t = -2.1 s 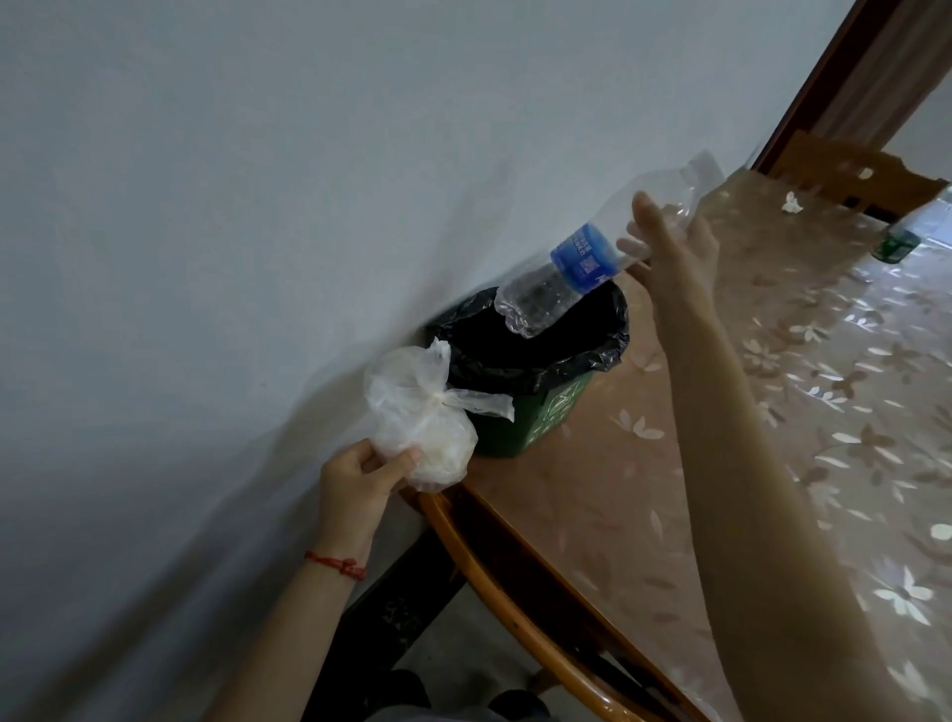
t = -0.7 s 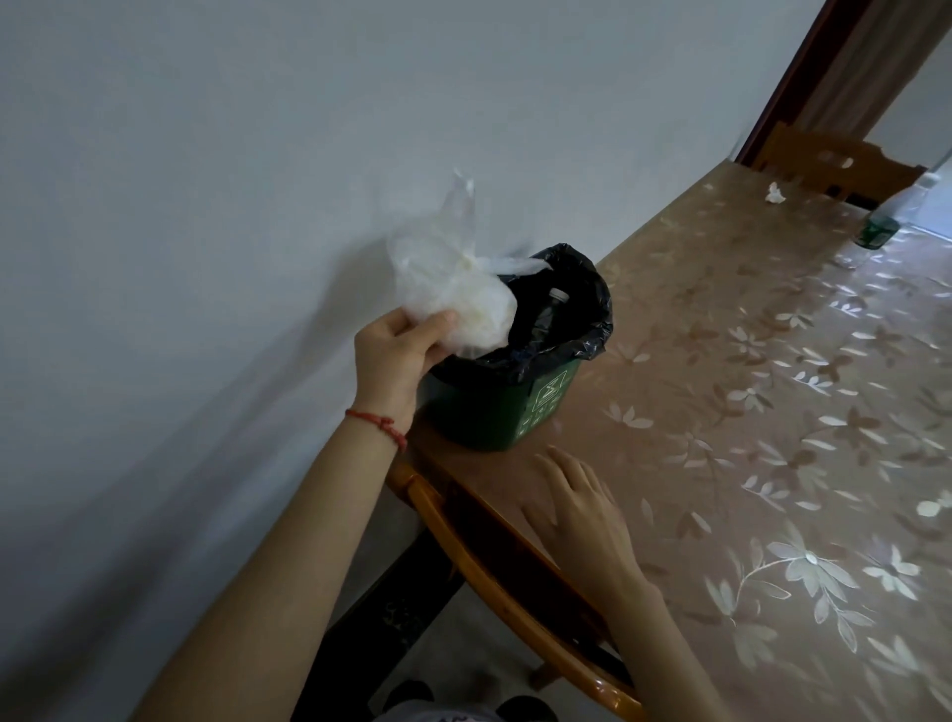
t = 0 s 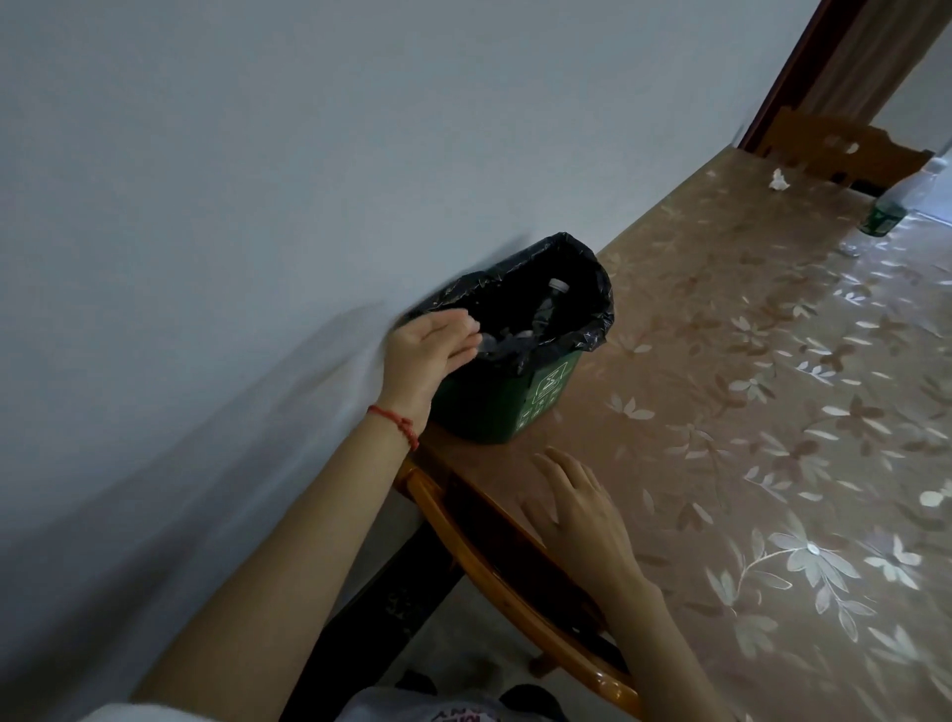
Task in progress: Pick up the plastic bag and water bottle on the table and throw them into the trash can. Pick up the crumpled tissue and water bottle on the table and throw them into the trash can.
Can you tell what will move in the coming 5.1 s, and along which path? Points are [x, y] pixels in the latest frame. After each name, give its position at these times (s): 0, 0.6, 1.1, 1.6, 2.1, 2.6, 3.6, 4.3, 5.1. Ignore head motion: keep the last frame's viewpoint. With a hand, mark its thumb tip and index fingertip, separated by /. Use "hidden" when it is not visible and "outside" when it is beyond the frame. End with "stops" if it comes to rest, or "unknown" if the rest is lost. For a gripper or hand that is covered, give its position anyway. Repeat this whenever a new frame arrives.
knotted white plastic bag: [474, 295] [477, 344] [477, 344] [477, 344] hidden hidden hidden hidden hidden
left hand: [469, 321]/[471, 316] [482, 474]/[464, 439] [532, 467]/[523, 423] [610, 523]/[610, 494] outside outside outside unknown
right hand: [521, 494]/[531, 453] [537, 496]/[550, 456] [593, 496]/[620, 464] [704, 623]/[745, 641] outside outside unknown

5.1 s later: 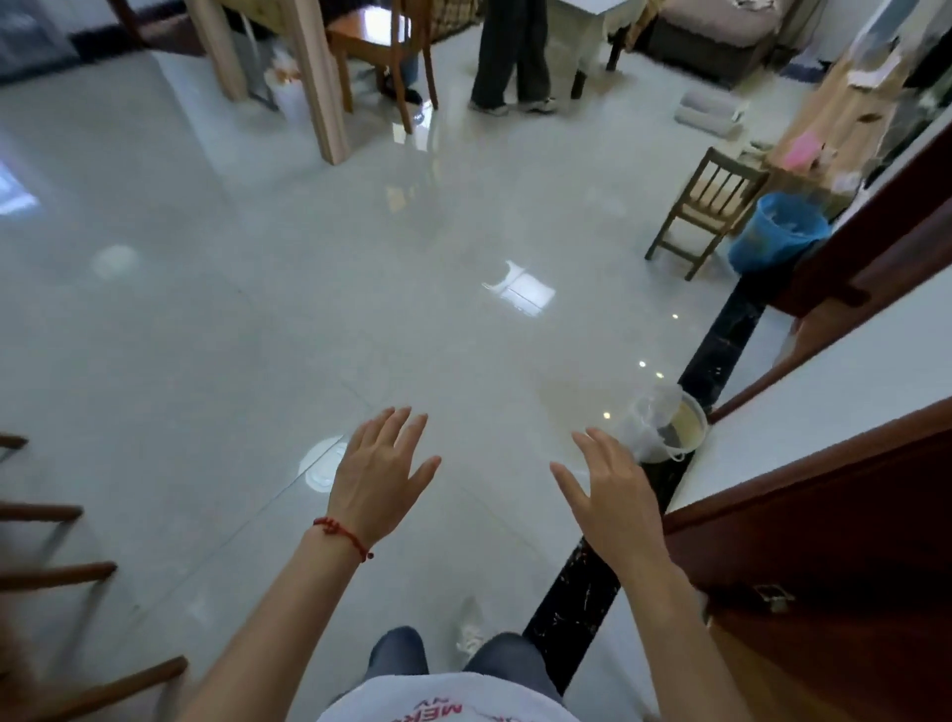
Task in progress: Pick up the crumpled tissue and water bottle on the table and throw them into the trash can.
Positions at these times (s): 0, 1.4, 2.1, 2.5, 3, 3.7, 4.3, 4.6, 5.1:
left hand: [438, 440]/[413, 434] [90, 237]/[92, 271] outside outside outside outside outside outside outside
right hand: [552, 464]/[574, 443] [199, 219]/[208, 204] [73, 102]/[82, 96] outside/[8, 50] outside outside outside outside outside

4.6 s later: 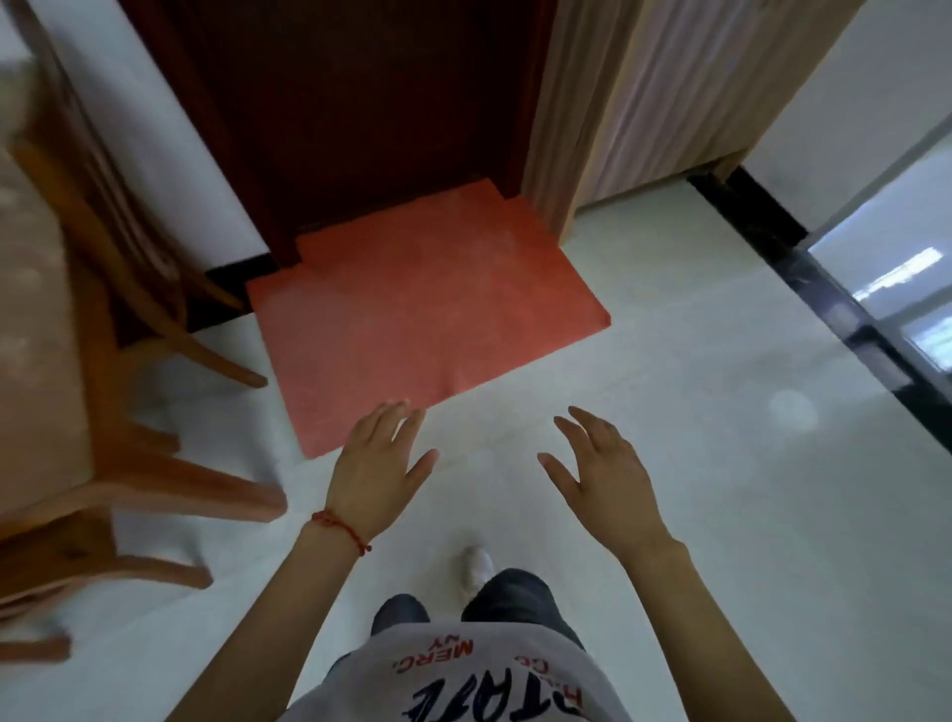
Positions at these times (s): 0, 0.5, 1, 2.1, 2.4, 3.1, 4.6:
left hand: [434, 433]/[409, 427] [362, 369]/[340, 380] [261, 227]/[253, 250] [192, 69]/[176, 82] [153, 36]/[137, 48] outside outside
right hand: [542, 446]/[558, 435] [455, 353]/[465, 328] [351, 224]/[360, 205] [244, 40]/[248, 33] [200, 4]/outside outside outside

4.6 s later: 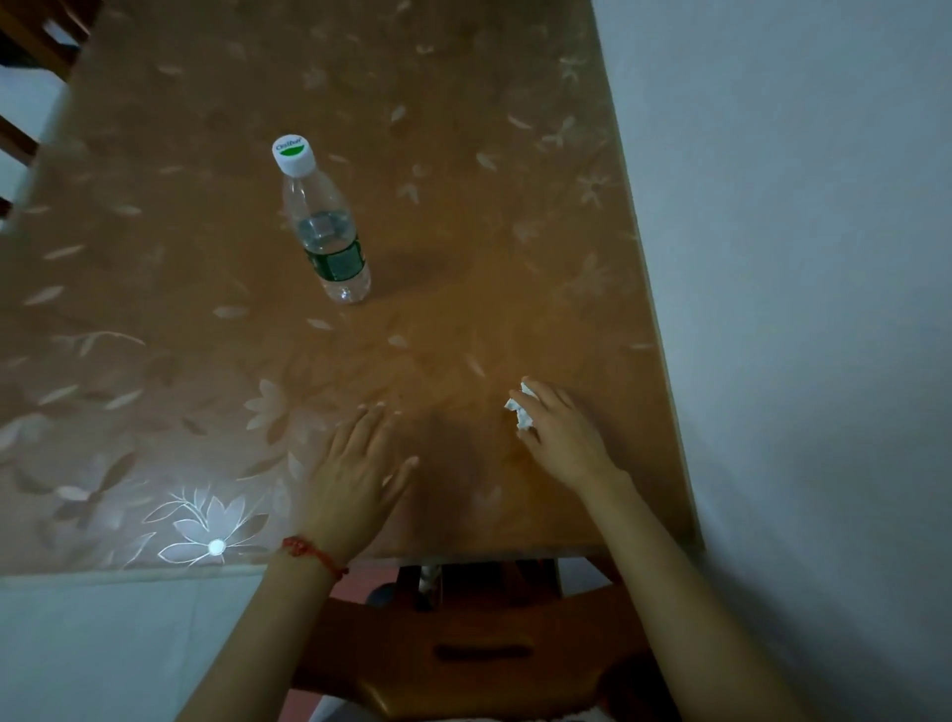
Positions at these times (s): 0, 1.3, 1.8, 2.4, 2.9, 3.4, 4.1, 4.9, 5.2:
crumpled white tissue: [521, 406] [494, 403] [508, 406] [455, 412] [362, 447] [94, 610] outside outside outside
clear bottle with green label: [327, 231] [327, 231] [332, 235] [279, 346] [119, 520] outside outside outside outside
left hand: [418, 441]/[393, 429] [324, 292]/[266, 262] [349, 228]/[303, 193] [260, 337]/[230, 314] [27, 559]/outside outside outside outside outside
right hand: [523, 424]/[511, 389] [481, 397]/[483, 376] [490, 398]/[496, 377] [436, 408]/[435, 386] [336, 458]/[331, 434] [40, 655]/[17, 636] outside outside outside

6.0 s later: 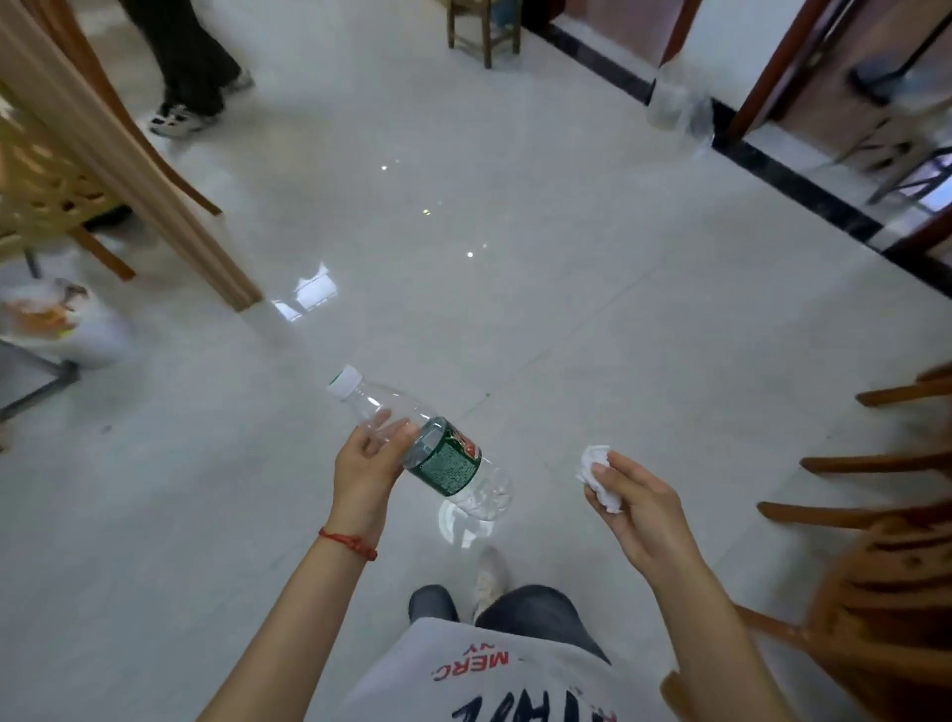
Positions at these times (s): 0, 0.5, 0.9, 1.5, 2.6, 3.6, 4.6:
crumpled white tissue: [598, 476] [730, 445] [788, 345] outside outside outside outside
clear bottle with green label: [427, 448] [594, 337] [666, 249] [826, 169] outside outside outside
left hand: [413, 421]/[397, 404] [596, 310]/[585, 296] [671, 224]/[665, 216] [837, 144]/[821, 143] outside outside outside
right hand: [589, 466]/[589, 451] [730, 430]/[732, 422] [791, 336]/[797, 329] [951, 220]/outside outside outside outside

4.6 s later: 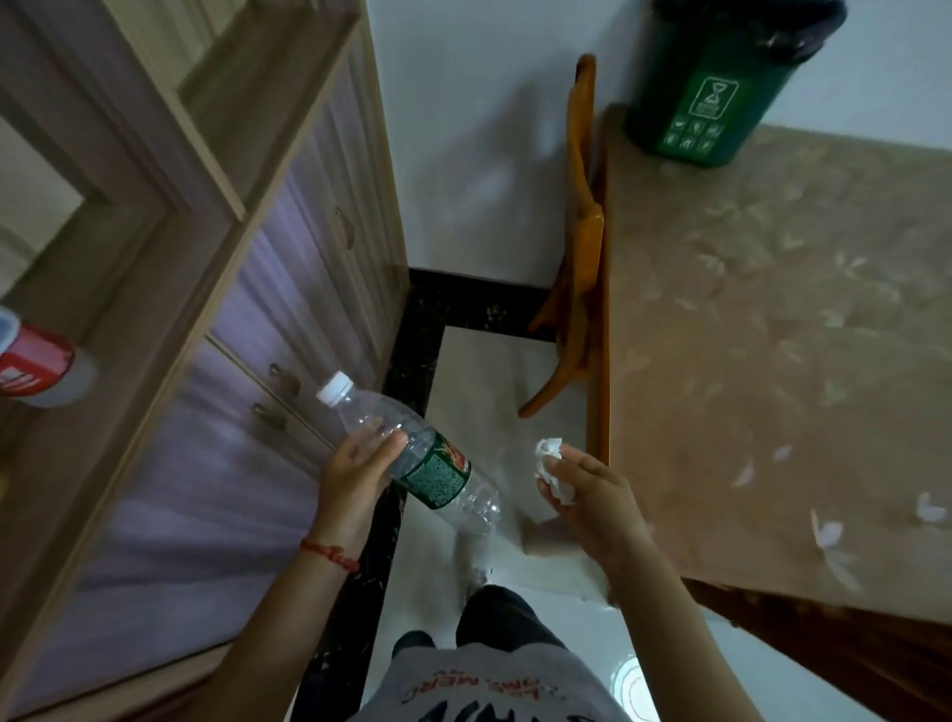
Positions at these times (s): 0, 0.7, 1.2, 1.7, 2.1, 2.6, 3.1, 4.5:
crumpled white tissue: [552, 466] [534, 235] [543, 118] [595, 46] [640, 30] [690, 5] outside hidden
clear bottle with green label: [418, 459] [433, 216] [453, 71] outside outside outside outside outside
left hand: [404, 438]/[393, 417] [428, 184]/[423, 195] [447, 31]/[447, 65] outside outside outside outside outside
right hand: [542, 458]/[541, 447] [528, 224]/[531, 225] [540, 109]/[544, 106] [593, 41]/[597, 33] [640, 29]/[648, 16] outside outside [657, 117]/[680, 106]

